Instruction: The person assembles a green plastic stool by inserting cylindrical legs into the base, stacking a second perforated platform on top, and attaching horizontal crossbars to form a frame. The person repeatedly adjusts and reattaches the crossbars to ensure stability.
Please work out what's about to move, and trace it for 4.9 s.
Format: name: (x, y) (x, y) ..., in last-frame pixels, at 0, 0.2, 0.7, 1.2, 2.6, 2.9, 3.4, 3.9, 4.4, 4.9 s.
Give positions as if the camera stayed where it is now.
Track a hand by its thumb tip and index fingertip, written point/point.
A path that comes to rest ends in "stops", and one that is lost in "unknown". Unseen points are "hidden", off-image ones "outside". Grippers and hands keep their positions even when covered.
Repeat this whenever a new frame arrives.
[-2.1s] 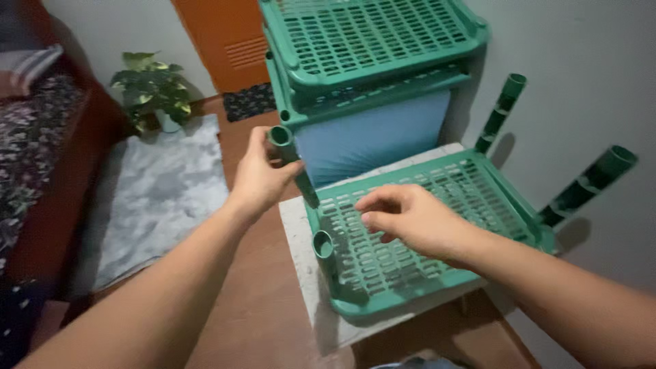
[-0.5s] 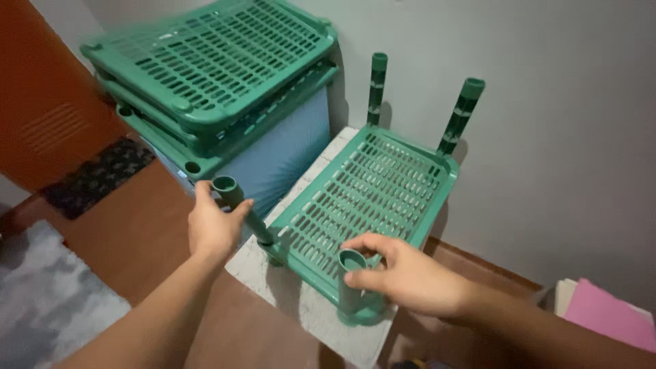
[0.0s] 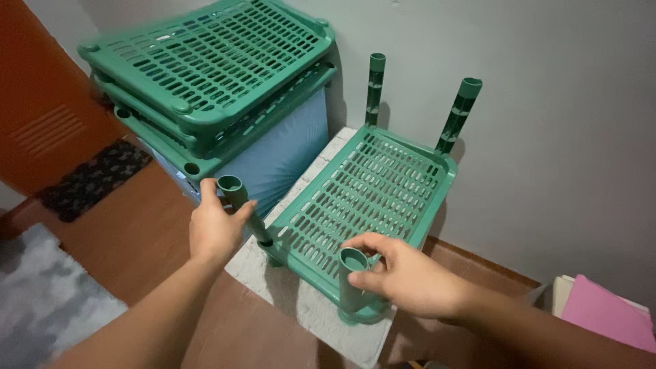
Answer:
green perforated base with four upright legs: (363, 210) (363, 210) (363, 210) (363, 210) (363, 210) (363, 210) (370, 207) (362, 207) (353, 193) (362, 195)
left hand: (254, 204)/(223, 190) (254, 201)/(221, 185) (246, 198)/(212, 175) (257, 198)/(229, 172) (273, 198)/(249, 166) (269, 198)/(245, 165) (268, 198)/(244, 167) (265, 203)/(242, 169) (261, 197)/(236, 164) (270, 191)/(249, 159)
right hand: (353, 280)/(342, 259) (353, 277)/(342, 258) (356, 274)/(350, 260) (352, 273)/(345, 257) (345, 284)/(345, 272) (367, 249)/(365, 278) (350, 271)/(345, 273) (348, 276)/(343, 282) (359, 249)/(355, 255) (355, 249)/(349, 254)

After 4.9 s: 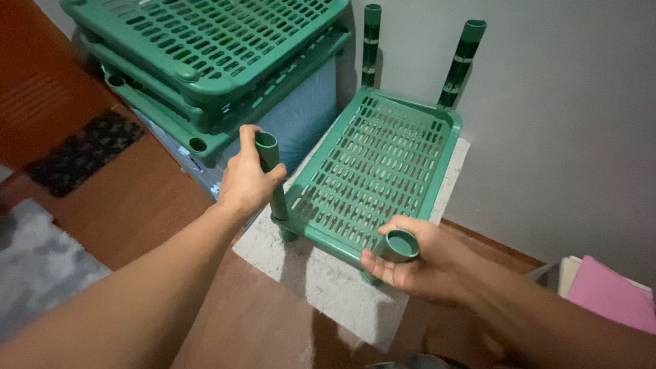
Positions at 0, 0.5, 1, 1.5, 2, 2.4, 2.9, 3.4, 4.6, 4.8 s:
left hand: (281, 170)/(258, 135) (290, 170)/(267, 136) (285, 146)/(267, 119) (281, 114)/(272, 145) (293, 116)/(262, 149) (287, 127)/(272, 161) (270, 130)/(258, 163) (246, 138)/(241, 151) (244, 146)/(223, 173) (243, 150)/(218, 187)
right hand: (378, 231)/(368, 236) (389, 225)/(382, 236) (381, 196)/(379, 219) (374, 219)/(378, 229) (370, 224)/(376, 243) (371, 222)/(379, 241) (372, 215)/(374, 228) (354, 226)/(352, 237) (445, 119)/(433, 131) (413, 117)/(405, 132)

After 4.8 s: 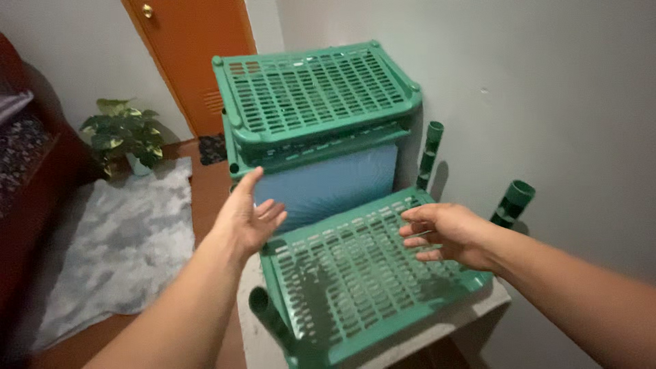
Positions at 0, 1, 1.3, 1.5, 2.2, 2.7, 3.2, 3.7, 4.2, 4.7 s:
green perforated platform with open corner sockets: (320, 148) (320, 148) (320, 148) (320, 148) (324, 121) (322, 141) (326, 143) (330, 149) (336, 164) (344, 184)
stacked pair of green perforated platforms: (316, 92) (316, 92) (322, 79) (320, 77) (320, 70) (313, 69) (315, 67) (314, 58) (304, 64) (307, 86)
bunch of three green plastic legs: hidden hidden hidden hidden hidden (304, 129) (304, 129) (321, 131) (339, 145) (350, 158)
single green plastic leg: hidden hidden hidden hidden hidden hidden (285, 117) (287, 115) (296, 123) (306, 140)
left hand: (258, 169)/(248, 189) (257, 96)/(271, 104) (259, 96)/(267, 100) (253, 93)/(259, 96) (245, 77)/(246, 78) (238, 71)/(237, 72) (235, 67)/(235, 71) (216, 96)/(217, 102) (209, 157)/(209, 164) (213, 163)/(212, 171)
right hand: (409, 213)/(403, 224) (362, 122)/(373, 130) (362, 121)/(368, 137) (360, 117)/(358, 133) (356, 115)/(356, 123) (364, 151)/(359, 151) (367, 155)/(360, 155) (381, 165)/(374, 164) (399, 187)/(390, 187) (407, 211)/(397, 210)

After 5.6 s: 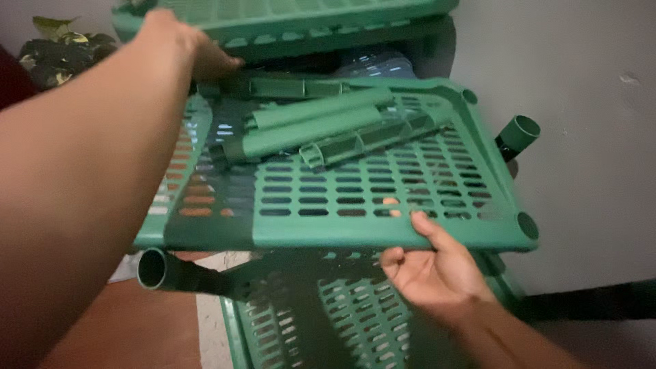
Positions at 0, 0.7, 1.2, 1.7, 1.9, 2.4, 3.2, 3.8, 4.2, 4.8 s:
green perforated platform with open corner sockets: (333, 159) (338, 177) (337, 171) (335, 152) (320, 155) (342, 247) (359, 284) (308, 229) (302, 226) (303, 259)
stacked pair of green perforated platforms: (292, 12) (294, 24) (298, 29) stops
bunch of three green plastic legs: (330, 128) (333, 146) (335, 143) (332, 125) (328, 126) (349, 220) (361, 226) (321, 183) (306, 177) (304, 215)
single green plastic leg: (277, 88) (284, 111) (283, 107) (280, 75) (255, 70) (242, 175) (174, 258) (170, 208) hidden hidden
left hand: (168, 55)/(185, 74) (182, 29)/(201, 53) (177, 121)/(171, 136) (163, 131)/(163, 141) (120, 146)/(125, 154) (116, 324)/(96, 299) (386, 265)/(315, 173) (340, 212)/(308, 141) (306, 209)/(299, 140) (302, 250)/(304, 172)
right hand: (419, 213)/(402, 205) (418, 239)/(398, 230) (424, 222)/(402, 214) (444, 206)/(423, 203) (443, 204)/(418, 197) (471, 269)/(444, 267) (498, 302)/(457, 295) (452, 247)/(423, 239) (437, 238)/(410, 232) (431, 272)/(403, 269)

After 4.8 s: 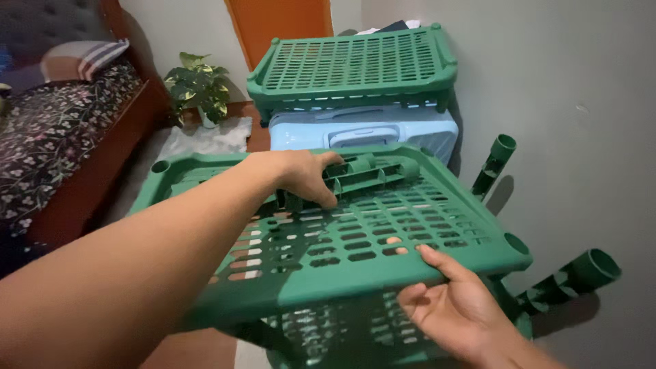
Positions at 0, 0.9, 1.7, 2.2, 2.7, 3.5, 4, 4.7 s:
green perforated platform with open corner sockets: (328, 220) (364, 255) (359, 201) (361, 176) (368, 200) (384, 194) (366, 183) (386, 223)
bunch of three green plastic legs: (333, 182) (387, 217) (350, 87) (333, 18) (333, 55) (331, 69) stops
single green plastic leg: hidden hidden (298, 172) (311, 155) (308, 188) (332, 130) (380, 74) (380, 74)
left hand: (328, 209)/(340, 160) (382, 263)/(390, 176) (364, 117)/(335, 25) (337, 42)/outside (334, 75)/(332, 30) (346, 122)/(361, 108) (376, 36)/(379, 11) (197, 270)/(216, 278)
right hand: (427, 246)/(406, 243) (483, 284)/(454, 281) (500, 225)/(467, 224) (483, 213)/(452, 207) (495, 282)/(489, 246) (499, 232)/(479, 234) (482, 229)/(447, 225) (537, 242)/(521, 250)

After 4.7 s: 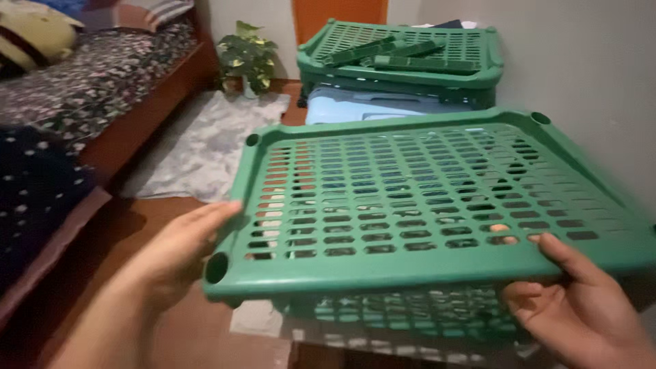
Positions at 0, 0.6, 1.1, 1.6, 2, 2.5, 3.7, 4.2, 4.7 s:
green perforated platform with open corner sockets: (410, 193) (419, 208) (403, 190) (408, 181) (405, 172) (411, 167) (419, 167) stops
left hand: (233, 200)/(245, 215) (263, 230)/(262, 213) (248, 203)/(259, 185) (251, 193)/(260, 175) (248, 181)/(255, 184) (256, 173)/(262, 177) (232, 198)/(251, 211) (231, 200)/(254, 210) (229, 202)/(253, 208)
right hand: (552, 238)/(535, 243) (571, 252)/(532, 250) (633, 247)/(611, 279) (624, 235)/(639, 265) (629, 231)/(623, 247) (640, 231)/(649, 247) (621, 230)/(625, 243) (628, 229)/(614, 249) (634, 234)/(628, 246)

